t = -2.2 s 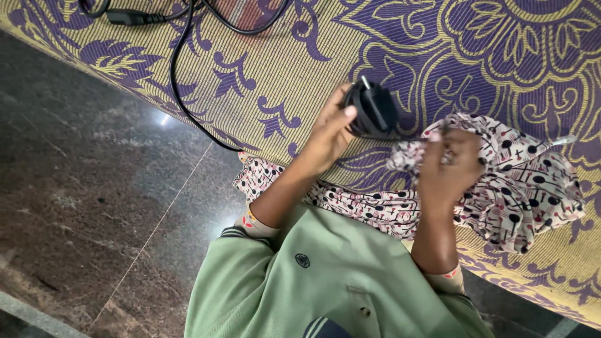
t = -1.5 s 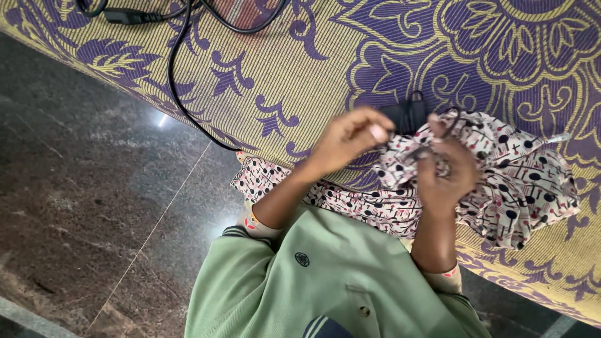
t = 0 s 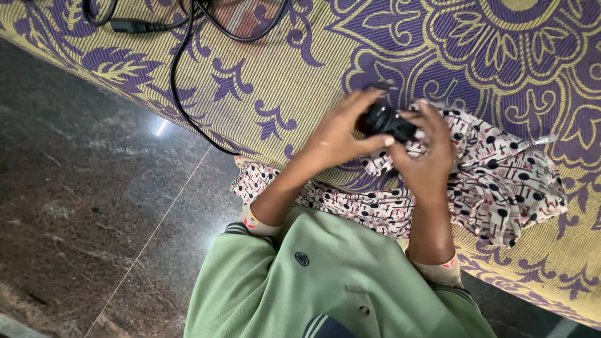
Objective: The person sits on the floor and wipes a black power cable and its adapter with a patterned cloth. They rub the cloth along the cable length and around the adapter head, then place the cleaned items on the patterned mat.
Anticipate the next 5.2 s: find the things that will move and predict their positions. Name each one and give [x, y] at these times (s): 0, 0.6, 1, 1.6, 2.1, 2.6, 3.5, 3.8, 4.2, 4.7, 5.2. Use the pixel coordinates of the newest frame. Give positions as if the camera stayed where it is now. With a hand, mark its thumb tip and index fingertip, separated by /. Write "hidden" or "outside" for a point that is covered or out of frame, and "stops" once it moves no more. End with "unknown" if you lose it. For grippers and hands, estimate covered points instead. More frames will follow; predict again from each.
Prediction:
black power adapter with thin cable: [386, 122] [398, 142] [381, 184] [437, 127] [393, 152] [413, 133] [388, 147] [407, 133] [414, 145] [379, 166] [439, 126]
left hand: [385, 139]/[379, 84] [373, 116]/[380, 77] [390, 146]/[409, 123] [281, 95]/[294, 51] [390, 152]/[393, 125] [360, 156]/[359, 147] [378, 120]/[387, 106] [394, 157]/[404, 139] [383, 162]/[389, 128] [374, 141]/[395, 130] [377, 175]/[373, 154]
right hand: [389, 139]/[423, 103] [415, 150]/[450, 116] [397, 184]/[406, 124] [451, 142]/[469, 108] [406, 157]/[434, 128] [423, 146]/[459, 130] [396, 156]/[421, 134] [412, 147]/[442, 131] [435, 157]/[464, 135] [392, 171]/[412, 140] [453, 147]/[474, 128]

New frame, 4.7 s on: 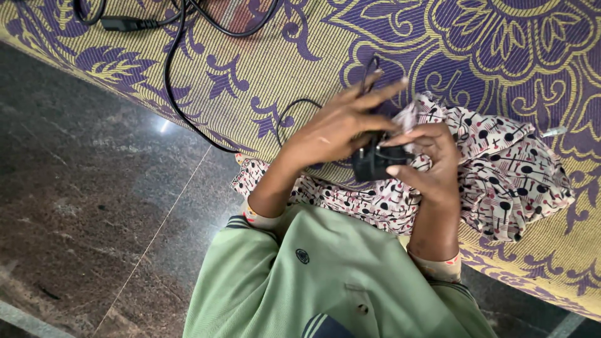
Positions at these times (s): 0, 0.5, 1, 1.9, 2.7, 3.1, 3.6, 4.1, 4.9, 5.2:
black power adapter with thin cable: [378, 161] [440, 118] [392, 129] [446, 121] [395, 77] [411, 104] [415, 128] [416, 109] [407, 117] [419, 130]
left hand: [372, 136]/[394, 124] [376, 171]/[372, 149] [351, 95]/[360, 87] [428, 148]/[427, 101] [366, 94]/[383, 56] [390, 119]/[396, 89] [407, 147]/[413, 113] [400, 133]/[404, 99] [398, 142]/[407, 99] [411, 150]/[413, 108]
right hand: [392, 166]/[413, 134] [455, 140]/[478, 120] [405, 138]/[432, 118] [433, 148]/[438, 157] [410, 126]/[433, 109] [508, 168]/[533, 149] [457, 117]/[463, 85] [444, 106]/[467, 73] [416, 125]/[433, 95] [460, 126]/[456, 108]

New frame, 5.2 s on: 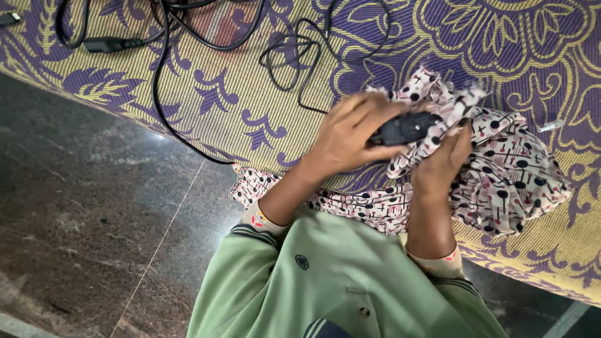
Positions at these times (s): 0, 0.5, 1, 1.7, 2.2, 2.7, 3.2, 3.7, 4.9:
black power adapter with thin cable: [407, 129] [400, 105] [406, 123] [398, 128] [398, 100] [393, 104] [397, 119] [398, 155] [384, 130]
left hand: [400, 149]/[398, 107] [383, 136]/[386, 106] [378, 146]/[393, 117] [383, 140]/[389, 112] [378, 128]/[391, 109] [371, 133]/[384, 112] [370, 141]/[384, 126] [365, 150]/[388, 155] [387, 146]/[384, 115]
right hand: [450, 121]/[445, 103] [403, 139]/[409, 124] [454, 141]/[488, 128] [398, 142]/[420, 141] [404, 141]/[405, 126] [437, 144]/[446, 134] [447, 126]/[446, 122] [437, 123]/[436, 117] [432, 118]/[437, 120]

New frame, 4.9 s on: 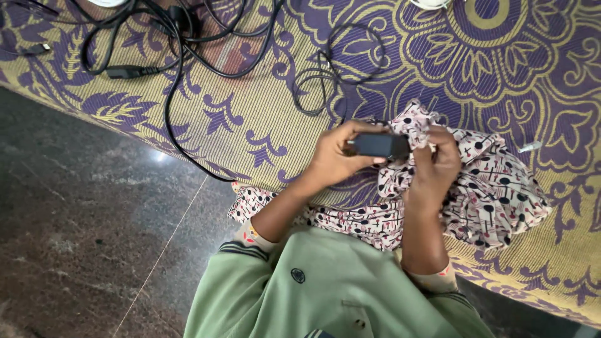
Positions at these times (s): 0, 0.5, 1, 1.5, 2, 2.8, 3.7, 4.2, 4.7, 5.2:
black power adapter with thin cable: [380, 146] [358, 154] [371, 141] [346, 133] [310, 110] [327, 100] [281, 56] [278, 78] [270, 85] [273, 86]
white patterned cloth: [474, 180] [465, 183] [459, 179] [453, 177] [456, 179] [443, 180] [444, 181] [445, 185] [441, 186] [438, 188]
left hand: [383, 160]/[380, 133] [376, 167]/[373, 142] [366, 151]/[376, 134] [342, 139]/[348, 132] [304, 117]/[316, 115] [345, 142]/[342, 134] [295, 82]/[311, 92] [363, 146]/[370, 136] [325, 113]/[326, 88] [314, 114]/[317, 117]
right hand: [423, 136]/[427, 138] [371, 152]/[373, 133] [429, 134]/[426, 130] [366, 160]/[383, 152] [372, 180]/[388, 177] [350, 166]/[351, 155] [378, 179]/[367, 167] [383, 160]/[367, 157] [373, 186]/[361, 182] [391, 185]/[376, 176]

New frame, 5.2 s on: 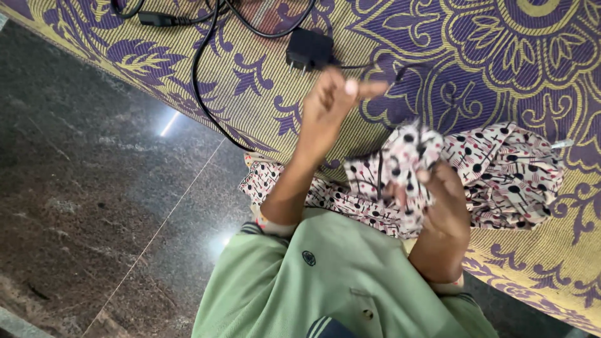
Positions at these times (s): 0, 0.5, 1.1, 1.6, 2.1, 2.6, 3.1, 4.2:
white patterned cloth: [470, 177] [481, 164] [481, 166] [481, 168] [480, 172] [470, 171] [472, 171] [465, 172]
left hand: [355, 83]/[356, 87] [367, 177]/[378, 165] [348, 236]/[372, 215] [340, 228]/[351, 212] [398, 123]/[415, 127] [333, 63]/[351, 87] [384, 117]/[402, 131] [340, 64]/[361, 72]
right hand: [419, 169]/[403, 159] [479, 138]/[454, 127] [497, 142]/[474, 139] [439, 148]/[421, 148] [407, 164]/[391, 159] [392, 177]/[380, 179] [391, 164]/[382, 149] [397, 163]/[388, 152]

